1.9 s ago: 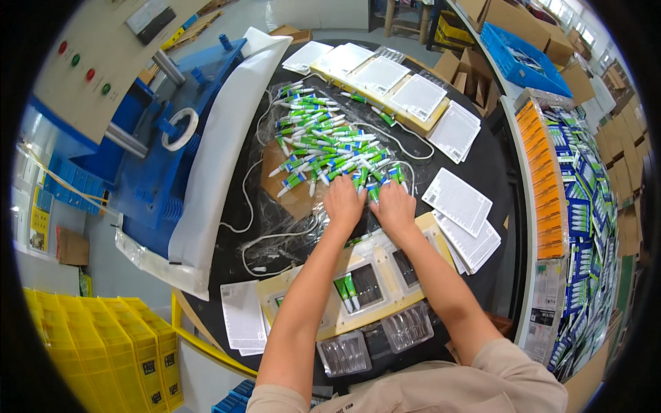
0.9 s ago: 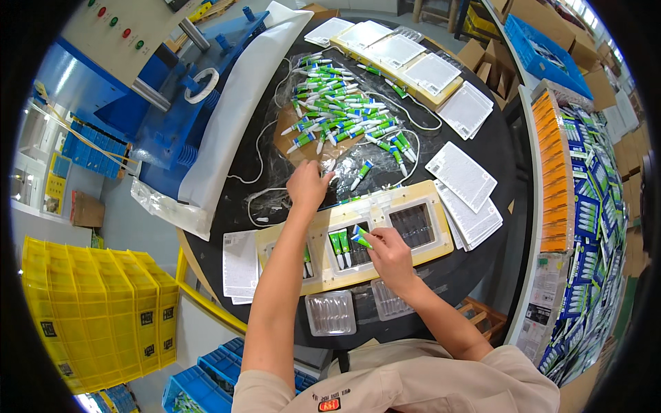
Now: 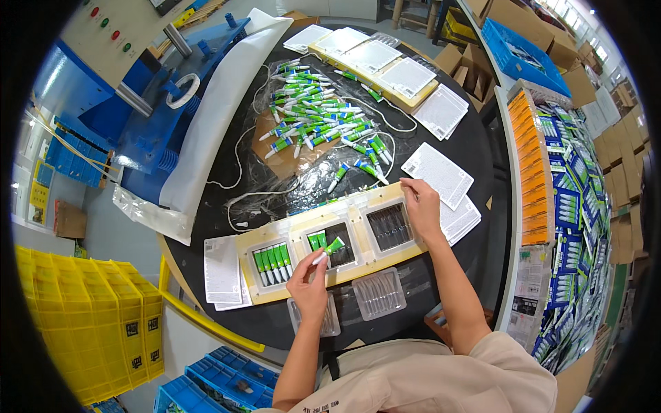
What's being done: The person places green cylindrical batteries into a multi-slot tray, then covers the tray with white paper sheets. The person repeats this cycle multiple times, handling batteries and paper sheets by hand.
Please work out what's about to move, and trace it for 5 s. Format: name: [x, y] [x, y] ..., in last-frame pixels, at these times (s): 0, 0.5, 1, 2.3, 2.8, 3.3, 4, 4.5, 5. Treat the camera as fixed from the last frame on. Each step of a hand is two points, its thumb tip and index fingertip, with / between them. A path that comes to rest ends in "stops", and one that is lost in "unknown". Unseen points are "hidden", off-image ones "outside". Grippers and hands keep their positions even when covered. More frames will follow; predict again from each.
green and white tube: [371, 170] [362, 165] [363, 172] [360, 173] [360, 173] [360, 173] [379, 217] stops
green and white tube: [338, 177] [338, 177] [338, 177] [338, 177] [355, 231] [343, 234] stops
green and white tube: hidden hidden hidden hidden hidden hidden [354, 135] [354, 149] [387, 221]
green and white tube: hidden hidden hidden hidden hidden hidden [375, 160] [369, 166] [404, 217]
left hand: [325, 260]/[321, 251] [324, 266]/[316, 256] [342, 267]/[342, 257] [352, 272]/[347, 255] [353, 270]/[342, 244] [350, 270]/[341, 243] [352, 157]/[351, 147] [343, 163]/[339, 160] [381, 250]/[386, 239]
right hand: [403, 190]/[401, 180] [367, 175]/[371, 165] [378, 180]/[377, 173] [343, 197]/[349, 191] [367, 234]/[365, 228] [350, 245]/[349, 237] [393, 236]/[389, 226] [372, 175]/[377, 169] [411, 231]/[414, 220]

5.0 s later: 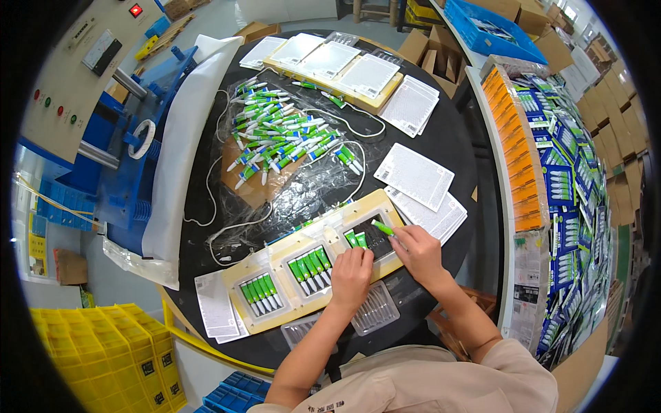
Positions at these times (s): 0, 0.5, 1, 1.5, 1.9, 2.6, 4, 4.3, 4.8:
green and white tube: [383, 228] [369, 231] [369, 236] stops
green and white tube: [347, 161] [347, 161] [343, 158] [385, 229] [380, 231] [377, 237] stops
green and white tube: [352, 157] [352, 157] [352, 157] [352, 157] [352, 157] [360, 146] [383, 231] stops
white backing card: [216, 305] [216, 305] [216, 305] [216, 305] [216, 305] [216, 305] [215, 305] [256, 292] [254, 288]
white backing card: [414, 177] [414, 177] [414, 177] [414, 177] [414, 177] [414, 177] [411, 184] [408, 178] [334, 242]
left hand: [366, 263]/[369, 252] [379, 273]/[369, 245] [377, 276]/[366, 243] unknown
right hand: [394, 240]/[394, 229] [380, 247]/[376, 233] [348, 167]/[352, 163] [399, 239]/[397, 229] [390, 249]/[384, 239] [366, 155]/[369, 152] [439, 200]/[425, 188] [439, 198]/[426, 186] [374, 260]/[358, 251]

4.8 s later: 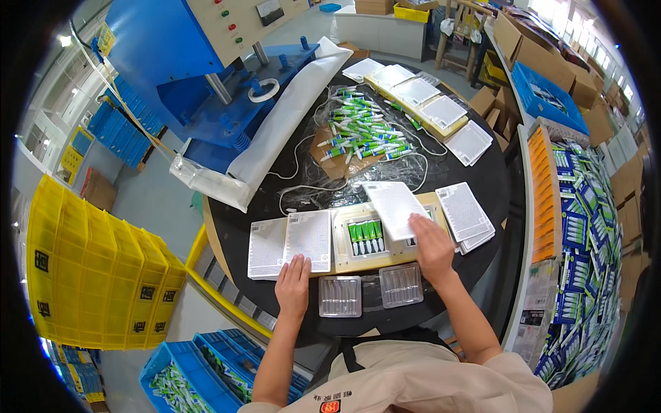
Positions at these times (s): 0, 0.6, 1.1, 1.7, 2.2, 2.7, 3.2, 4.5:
white backing card: [397, 210] [403, 218] [370, 240] stops
white backing card: [462, 211] [462, 211] [462, 211] [462, 211] [458, 211] [463, 211] [420, 232] [412, 231]
left hand: [306, 272]/[308, 258] [361, 265]/[355, 237] [324, 279]/[312, 248] [333, 286]/[322, 253] [383, 277]/[378, 245] [369, 293]/[356, 262] [383, 285]/[375, 251] [399, 263]/[395, 231]
right hand: [422, 233]/[413, 219] [423, 248]/[415, 234] [379, 279]/[372, 265] [378, 280]/[370, 262] [466, 245]/[458, 228] [473, 239]/[468, 229] [425, 266]/[421, 254] [412, 243]/[421, 219]

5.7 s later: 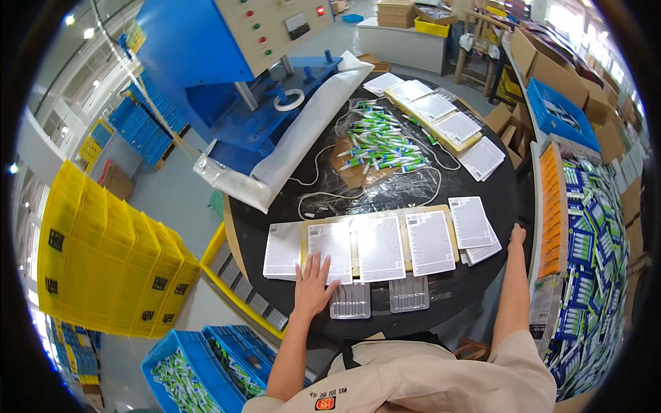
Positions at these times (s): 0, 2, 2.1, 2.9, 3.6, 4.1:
sealed blister pack with white back: hidden [433, 243] [435, 249] [574, 201] hidden hidden
left hand: [337, 282]/[325, 257] [250, 283]/[263, 278] [249, 283]/[263, 278] [324, 317]/[329, 306] [323, 315]/[320, 316] [313, 309]/[312, 303]
right hand: [513, 221]/[513, 228] [427, 275]/[425, 256] [434, 281]/[432, 262] [499, 239]/[495, 231] [393, 319]/[393, 308] [408, 304]/[410, 302]

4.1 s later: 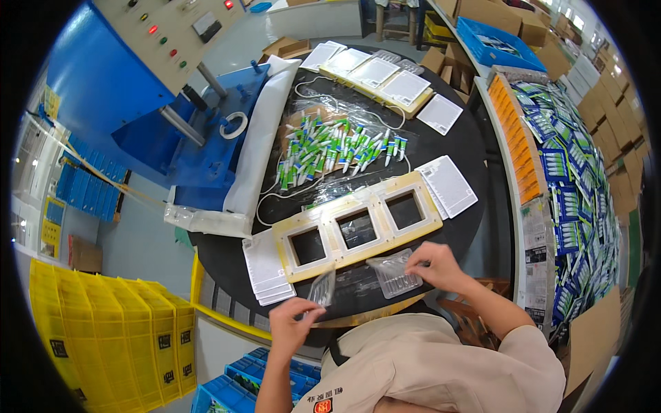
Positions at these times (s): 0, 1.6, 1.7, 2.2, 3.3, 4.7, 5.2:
clear plastic blister tray: [322, 289] [306, 246] stops
clear plastic blister tray: [393, 268] [405, 209] [403, 209] [408, 206] stops
clear plastic blister tray: hidden [344, 273] [361, 267] [349, 298] [355, 228] stops
left hand: [320, 311]/[316, 307] [339, 277]/[331, 276] [367, 292]/[366, 288] [361, 326]/[361, 320] [385, 276]/[383, 261] [298, 269]/[299, 257] [316, 259]/[316, 249]
right hand: [408, 272]/[410, 269] [410, 226]/[413, 223] [409, 230]/[411, 227] [314, 257]/[305, 230] [367, 204]/[362, 197] [318, 248]/[311, 243] [331, 200]/[331, 199]

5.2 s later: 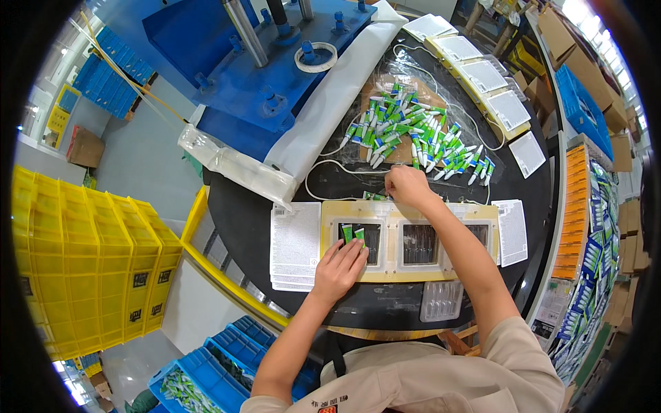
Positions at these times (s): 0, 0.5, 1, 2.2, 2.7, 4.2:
green and white tube: [376, 196] [376, 196] [374, 188] [364, 244] stops
green and white tube: hidden hidden hidden [417, 168] [395, 231] [371, 242]
green and white tube: hidden hidden hidden hidden [365, 164] [373, 237]
left hand: [360, 259]/[365, 248] [360, 275]/[355, 244] [363, 279]/[362, 248] [361, 184]/[357, 174] [359, 174]/[357, 168] [373, 276]/[373, 253]
right hand: [390, 190]/[392, 189] [391, 198]/[391, 192] [390, 184]/[383, 176] [412, 158]/[423, 162] [400, 248]/[391, 235] [402, 215]/[398, 206]

